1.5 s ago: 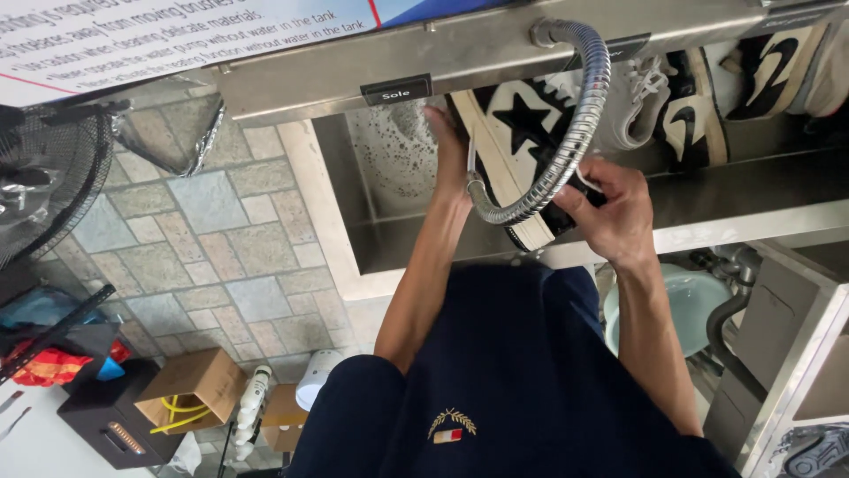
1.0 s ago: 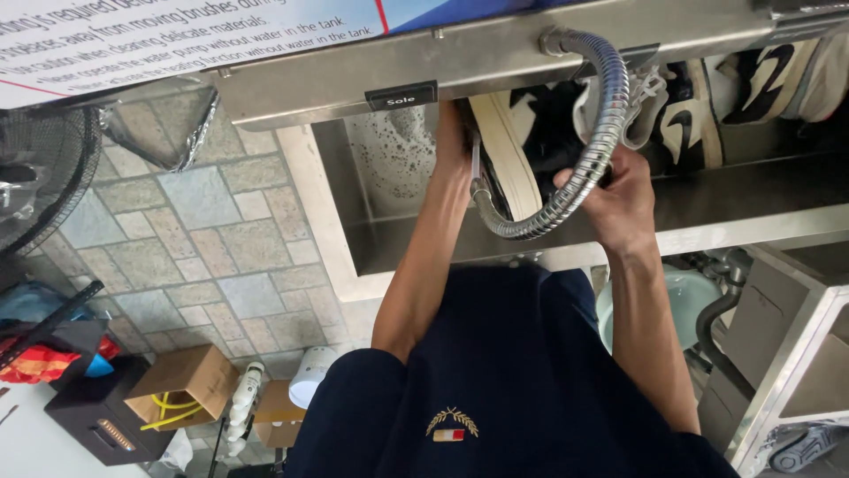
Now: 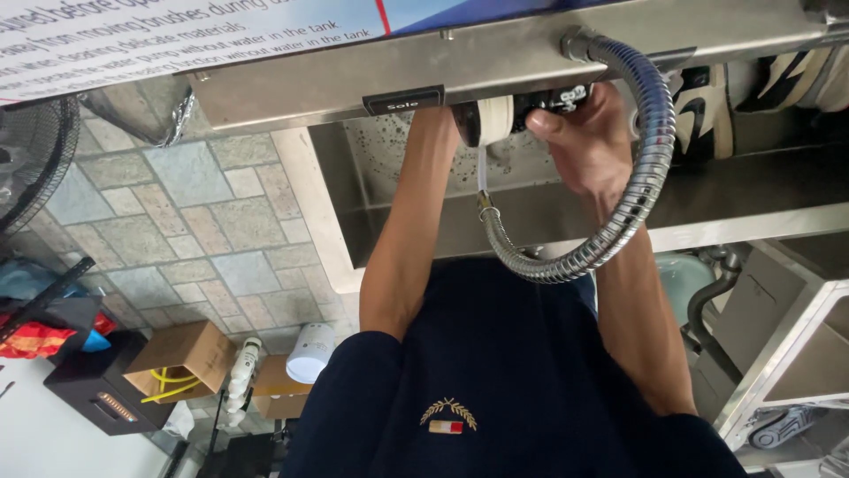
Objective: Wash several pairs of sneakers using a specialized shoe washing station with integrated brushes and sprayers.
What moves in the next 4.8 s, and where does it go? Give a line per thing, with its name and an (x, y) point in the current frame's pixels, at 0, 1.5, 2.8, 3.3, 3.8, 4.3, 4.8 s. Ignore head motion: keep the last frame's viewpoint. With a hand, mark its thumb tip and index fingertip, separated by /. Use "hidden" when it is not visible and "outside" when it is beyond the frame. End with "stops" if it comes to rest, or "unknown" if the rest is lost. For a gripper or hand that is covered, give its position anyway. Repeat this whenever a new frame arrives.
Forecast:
black and white star sneaker: (520, 114) (531, 102) (527, 123) (499, 122) (510, 102) (522, 79) (534, 112)
left hand: (441, 52)/(464, 50) (450, 38)/(476, 34) (445, 45)/(464, 44) (438, 37)/(459, 35) (436, 33)/(459, 31) (438, 14)/(464, 14) (456, 20)/(488, 12)
right hand: (532, 121)/(534, 85) (566, 151)/(578, 106) (555, 170)/(562, 132) (529, 98)/(538, 72) (547, 64)/(548, 34) (569, 102)/(586, 77) (564, 188)/(564, 149)

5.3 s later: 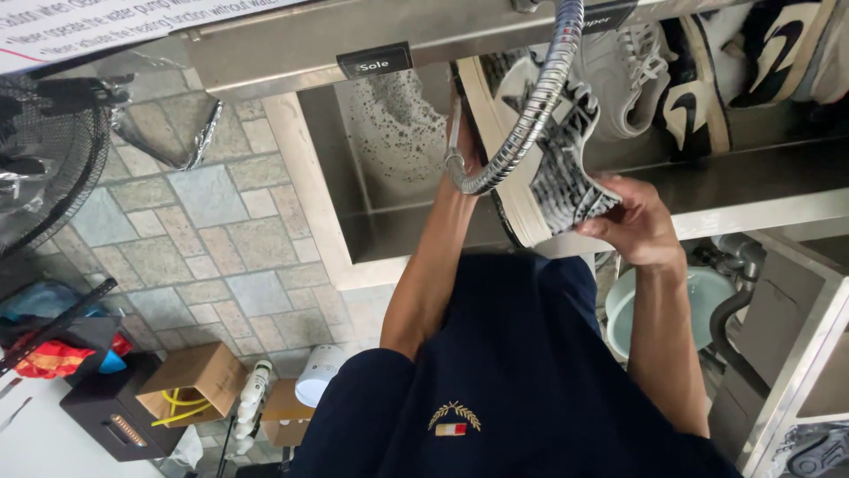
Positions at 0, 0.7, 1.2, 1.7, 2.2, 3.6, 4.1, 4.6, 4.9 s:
black and white star sneaker: (541, 143) (496, 134) (489, 117) (481, 100) (509, 100) (466, 108) (468, 108) (510, 124) (523, 143)
left hand: (457, 81)/(493, 76) (442, 85)/(458, 87) (447, 80)/(469, 87) (443, 71)/(460, 63) (442, 59)/(459, 57) (434, 66)/(449, 66) (434, 68)/(457, 66) (440, 63)/(469, 61) (444, 82)/(476, 74)
right hand: (582, 231)/(582, 192) (517, 113)/(524, 78) (526, 74)/(518, 68) (518, 69)/(510, 56) (547, 129)/(545, 109) (490, 78)/(498, 42) (491, 76)/(497, 42) (545, 179)/(545, 141) (567, 228)/(565, 196)

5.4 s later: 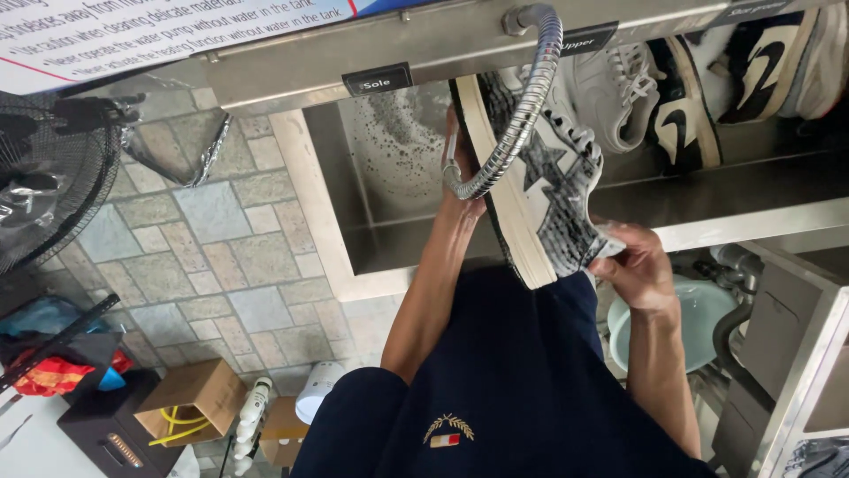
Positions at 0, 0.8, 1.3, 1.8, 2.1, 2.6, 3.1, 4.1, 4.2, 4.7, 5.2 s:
black and white star sneaker: (541, 175) (495, 136) (485, 120) (483, 133) (498, 147) (503, 162) (512, 168) (503, 160) (502, 157) (513, 154) (488, 146)
left hand: (451, 115)/(488, 100) (423, 81)/(446, 84) (441, 96)/(458, 99) (490, 148)/(486, 117) (498, 129)/(481, 99) (463, 126)/(471, 109) (444, 113)/(468, 110) (455, 131)/(482, 138) (457, 134)/(482, 142) (445, 186)/(456, 162) (399, 95)/(459, 110)
right hand: (595, 267)/(598, 231) (536, 130)/(529, 117) (516, 96)/(521, 71) (509, 93)/(507, 67) (511, 106)/(518, 93) (514, 118)/(529, 79) (575, 123)/(568, 99) (552, 113)/(551, 89) (553, 144)/(551, 119) (632, 172)/(628, 142) (531, 155)/(535, 131)

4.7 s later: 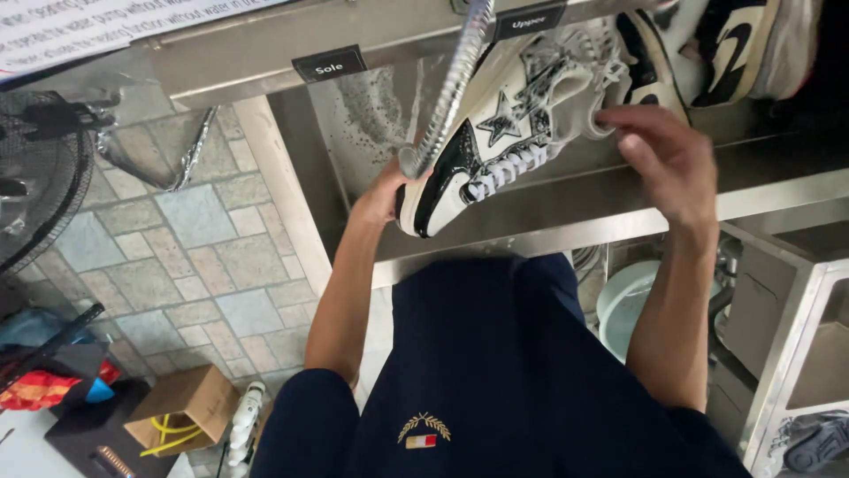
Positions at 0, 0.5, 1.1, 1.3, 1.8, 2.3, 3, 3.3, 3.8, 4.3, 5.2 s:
black and white star sneaker: (494, 135) (466, 126) (507, 123) (507, 120) (499, 114) (461, 99) (438, 80) (436, 61) (492, 42) (485, 69) (464, 116)
left hand: (426, 170)/(438, 146) (373, 75)/(436, 90) (439, 68)/(466, 44) (452, 69)/(492, 54) (443, 52)/(478, 47) (406, 34)/(437, 29) (419, 58)/(435, 55) (432, 45)/(455, 46) (434, 52)/(463, 49) (438, 76)/(459, 69) (429, 68)/(461, 73)
right hand: (610, 145)/(606, 116) (508, 133)/(513, 109) (541, 175)/(528, 144) (526, 148)/(510, 132) (533, 99)/(514, 94) (561, 83)/(538, 84) (437, 9)/(429, 16) (427, 2)/(429, 6) (484, 14)/(469, 10) (493, 57)/(490, 52) (467, 52)/(459, 44)

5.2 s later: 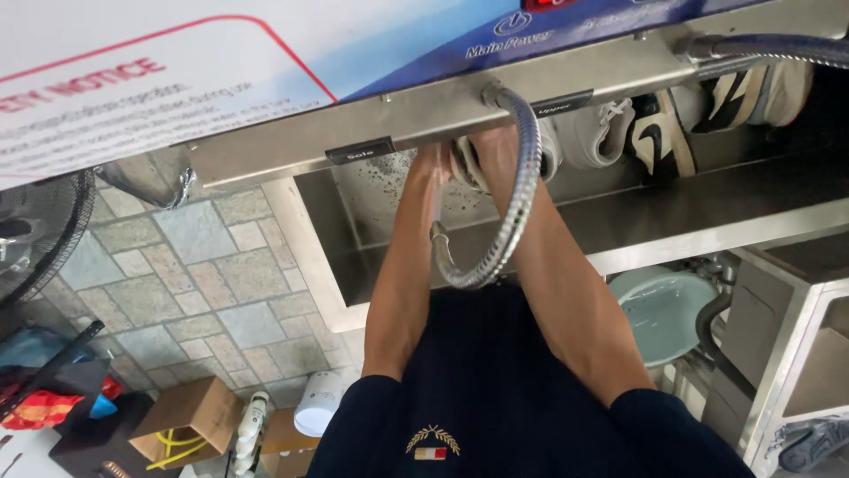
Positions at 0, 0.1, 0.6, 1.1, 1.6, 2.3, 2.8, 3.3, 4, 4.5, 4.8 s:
black and white star sneaker: (464, 159) (453, 164) (469, 145) (468, 119) (493, 113) (484, 143) (444, 144) (455, 134) (498, 145) (482, 168) (497, 165)
flexible metal sprayer hose: (523, 197) (523, 197) (523, 197) (471, 187) (500, 186) stops
left hand: (427, 107)/(458, 109) (415, 111)/(444, 113) (428, 141)/(425, 137) (429, 234)/(439, 204) (422, 138)/(424, 120) (409, 89)/(439, 89) (400, 105)/(425, 100) (454, 109)/(469, 109) (421, 130)/(461, 120) (430, 144)/(477, 136) (443, 143)/(489, 137)
right hand: (468, 111)/(460, 103) (475, 110)/(467, 103) (504, 77)/(487, 76) (477, 104)/(460, 104) (491, 85)/(475, 85) (516, 59)/(483, 48) (480, 77)/(442, 74) (465, 98)/(447, 89) (507, 119)/(490, 111) (500, 142)/(481, 133) (495, 144)/(476, 137)

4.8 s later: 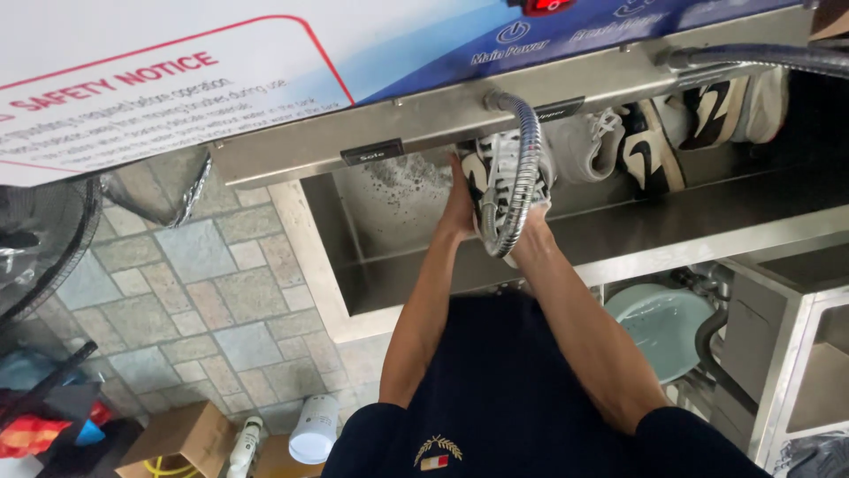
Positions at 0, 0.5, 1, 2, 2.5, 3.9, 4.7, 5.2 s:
black and white star sneaker: (501, 179) (470, 171) (457, 170) outside outside outside outside outside
left hand: (450, 158)/(494, 153) (440, 120)/(455, 120) (420, 179)/(454, 158) (833, 197)/(826, 178) outside outside outside outside
right hand: (500, 158)/(482, 152) (485, 152)/(470, 148) (516, 193)/(500, 176) outside outside outside outside outside

